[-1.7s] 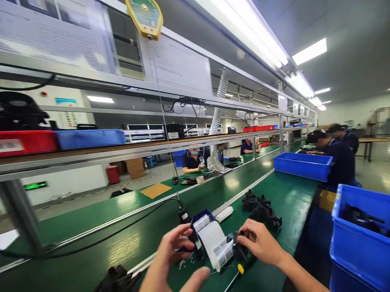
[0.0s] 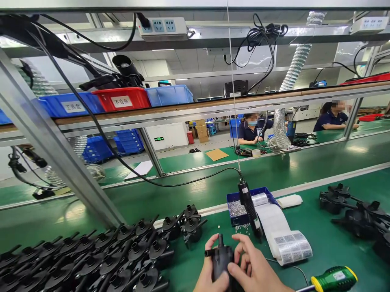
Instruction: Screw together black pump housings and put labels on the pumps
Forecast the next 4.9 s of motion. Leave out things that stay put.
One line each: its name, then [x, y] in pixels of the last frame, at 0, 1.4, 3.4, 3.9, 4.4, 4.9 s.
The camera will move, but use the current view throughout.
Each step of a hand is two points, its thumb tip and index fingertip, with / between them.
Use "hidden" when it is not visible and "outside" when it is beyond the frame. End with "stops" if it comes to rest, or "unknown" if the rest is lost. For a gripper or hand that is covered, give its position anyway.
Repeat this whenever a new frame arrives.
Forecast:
roll of silver labels: [289, 245] [289, 245] [317, 262] [291, 241] [292, 245] [294, 246]
left hand: [176, 261]/[166, 231] [187, 269]/[175, 242] [238, 238]/[230, 220] [227, 228]/[224, 223] [225, 223]/[227, 228] [226, 222]/[226, 225]
right hand: [182, 261]/[182, 234] [182, 251]/[191, 264] [355, 278]/[345, 270] [242, 226]/[238, 218] [238, 221]/[242, 229] [240, 224]/[235, 217]

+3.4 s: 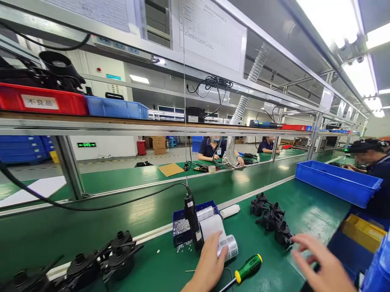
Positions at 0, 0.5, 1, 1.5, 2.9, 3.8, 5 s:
roll of silver labels: [224, 247] [210, 233] [208, 232] [207, 233] [208, 231] [207, 230] [211, 232]
left hand: [177, 244]/[174, 230] [170, 238]/[168, 233] [168, 232]/[170, 238] [168, 231]/[169, 235] [169, 233]/[169, 235] [170, 233]/[169, 241] [163, 238]/[166, 242]
right hand: [233, 247]/[232, 245] [181, 232]/[178, 226] [178, 229]/[181, 235] [179, 230]/[176, 225] [175, 237]/[173, 217] [175, 238]/[171, 218] [181, 224]/[181, 209]

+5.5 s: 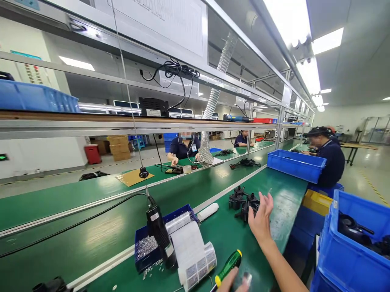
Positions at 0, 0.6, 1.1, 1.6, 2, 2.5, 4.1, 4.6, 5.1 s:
black pump housing: [252, 216] outside outside outside outside outside hidden hidden hidden
black pump housing: [243, 213] [243, 213] [243, 213] [243, 213] [243, 213] [243, 213] [262, 221] [273, 281] [212, 267]
right hand: [202, 203]/[209, 191] [203, 250]/[209, 222] [207, 271]/[215, 237] [194, 290]/[205, 246] [193, 291]/[201, 248] outside/[193, 265] [197, 196]/[211, 187] [200, 261]/[224, 251] outside/[208, 278]

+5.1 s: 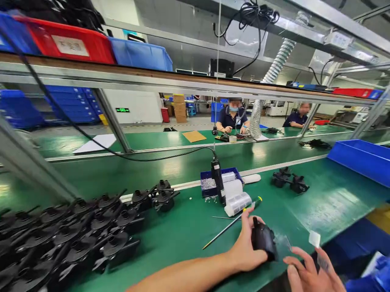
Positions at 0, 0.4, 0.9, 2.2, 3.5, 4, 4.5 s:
black pump housing: [263, 239] [271, 253] [269, 250] [270, 252] hidden hidden hidden
black pump housing: [298, 184] [298, 184] [298, 184] [298, 184] [298, 184] [298, 184] [287, 208]
left hand: [223, 258]/[208, 210] [213, 243]/[207, 212] [217, 241]/[207, 212] [220, 244]/[212, 216] [221, 261]/[221, 230] [216, 252]/[217, 221] [219, 234]/[219, 218]
right hand: [235, 256]/[251, 245] [234, 234]/[249, 219] [225, 232]/[240, 220] [225, 234]/[244, 218] unknown

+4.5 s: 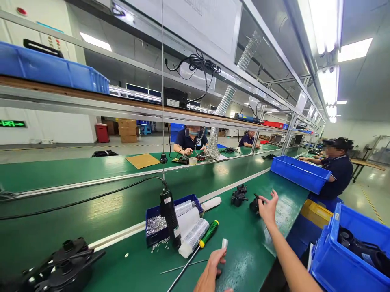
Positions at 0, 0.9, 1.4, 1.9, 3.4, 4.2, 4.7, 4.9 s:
black pump housing: [239, 218] [221, 266] [221, 264] [223, 268] [227, 281] stops
black pump housing: [238, 199] [238, 199] [238, 199] [238, 199] [211, 244] stops
left hand: [180, 270]/[180, 248] [172, 279]/[174, 251] [173, 276]/[174, 249] [170, 279]/[177, 253] [163, 255]/[156, 234] [167, 255]/[155, 233] stops

